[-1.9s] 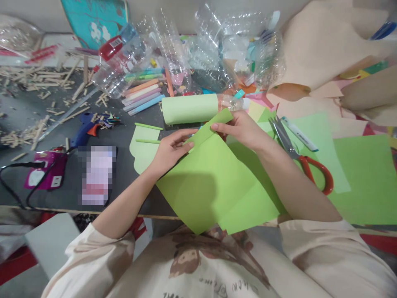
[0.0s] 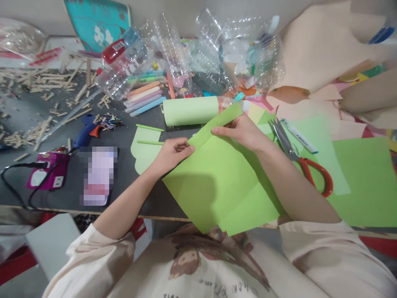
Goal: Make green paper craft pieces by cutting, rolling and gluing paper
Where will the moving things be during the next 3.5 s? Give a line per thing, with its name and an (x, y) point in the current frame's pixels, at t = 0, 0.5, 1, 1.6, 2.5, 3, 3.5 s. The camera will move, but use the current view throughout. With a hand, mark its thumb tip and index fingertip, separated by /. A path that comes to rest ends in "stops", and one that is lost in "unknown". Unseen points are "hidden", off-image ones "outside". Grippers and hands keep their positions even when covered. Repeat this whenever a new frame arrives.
large bright green paper sheet: (208, 178) (207, 178) (220, 163) (243, 173) (241, 169) (228, 164) (228, 164)
narrow green paper strip: (215, 126) (214, 127) (191, 106) (194, 134) (193, 176) stops
left hand: (200, 149)/(185, 156) (198, 152)/(184, 156) (190, 140)/(186, 149) (189, 142)/(184, 120) (201, 157)/(202, 153) (197, 154)/(201, 146) (197, 154)/(200, 145)
right hand: (209, 133)/(209, 131) (208, 134)/(208, 132) (234, 134)/(234, 128) (238, 133)/(233, 136) (242, 129)/(234, 130) (274, 130)/(268, 125) (293, 180)/(297, 154)

